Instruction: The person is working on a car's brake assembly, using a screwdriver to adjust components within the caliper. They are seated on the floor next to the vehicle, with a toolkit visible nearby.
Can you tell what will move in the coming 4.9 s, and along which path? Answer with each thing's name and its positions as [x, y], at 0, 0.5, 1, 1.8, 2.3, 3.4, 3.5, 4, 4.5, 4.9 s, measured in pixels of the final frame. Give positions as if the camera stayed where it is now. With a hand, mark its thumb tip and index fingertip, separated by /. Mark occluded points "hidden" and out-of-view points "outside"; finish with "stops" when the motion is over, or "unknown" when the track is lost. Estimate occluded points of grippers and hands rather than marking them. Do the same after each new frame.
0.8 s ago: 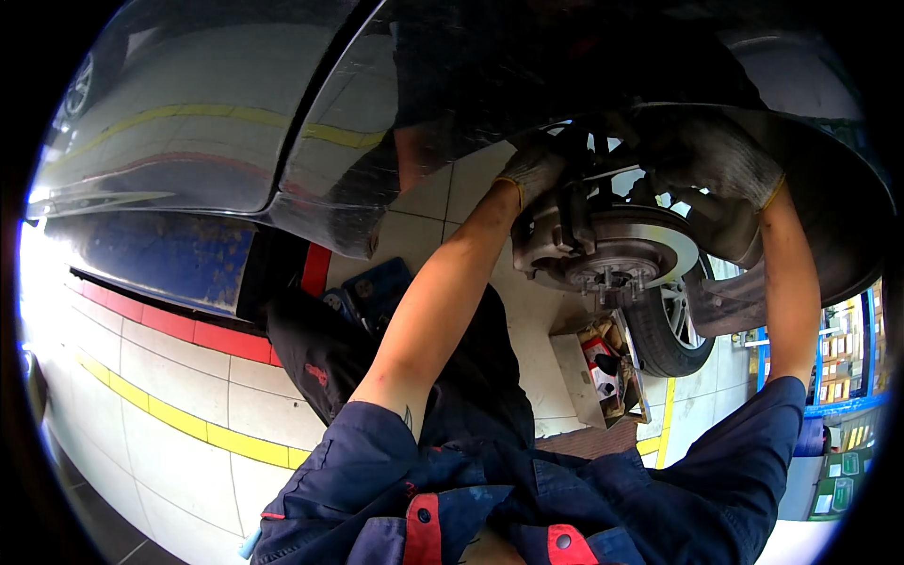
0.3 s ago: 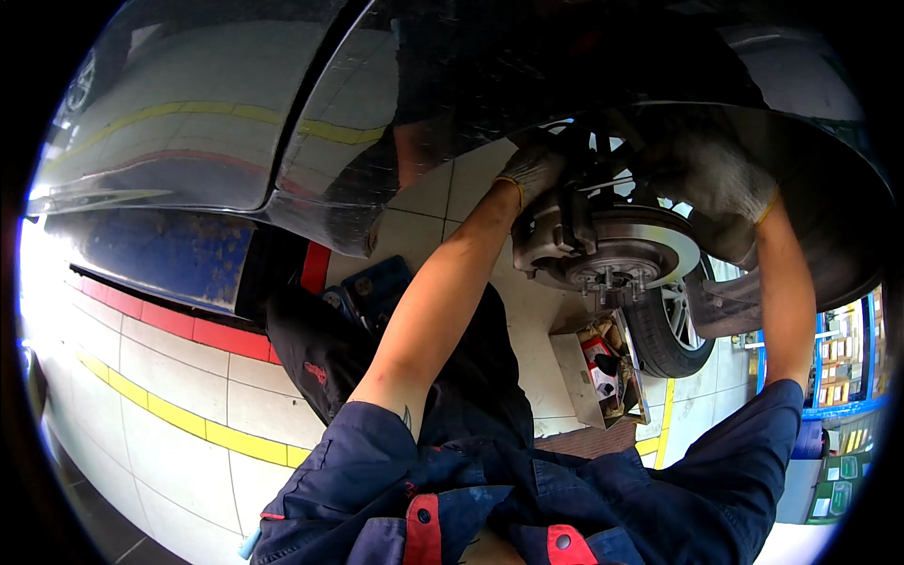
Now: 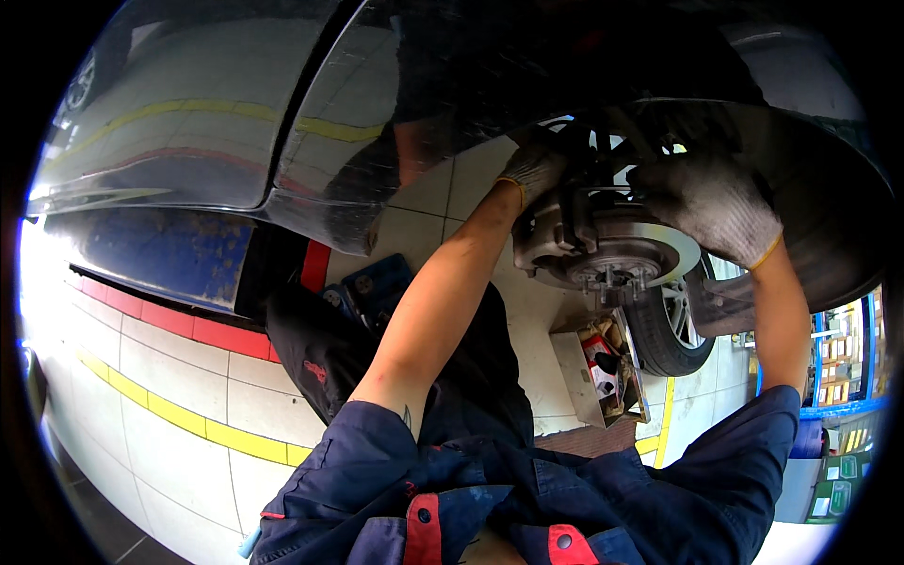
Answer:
green-handled screwdriver: [629, 189] [629, 201] [624, 198] [636, 192] [538, 263] hidden hidden hidden hidden hidden
left hand: [580, 150]/[581, 138] [579, 153]/[578, 150] [567, 164]/[573, 153] [571, 166]/[568, 147] [490, 199]/[498, 191] [514, 230]/[525, 229] [517, 232]/[528, 230] [535, 236]/[543, 231] [542, 231]/[549, 229] [533, 232]/[541, 229]
right hand: [655, 201]/[647, 183] [652, 237]/[645, 210] [653, 231]/[647, 204] [680, 206]/[662, 181] [563, 290]/[553, 246] [521, 300]/[524, 279] [526, 309]/[531, 277] [506, 309]/[508, 276] [555, 300]/[539, 281] [553, 276]/[528, 271]

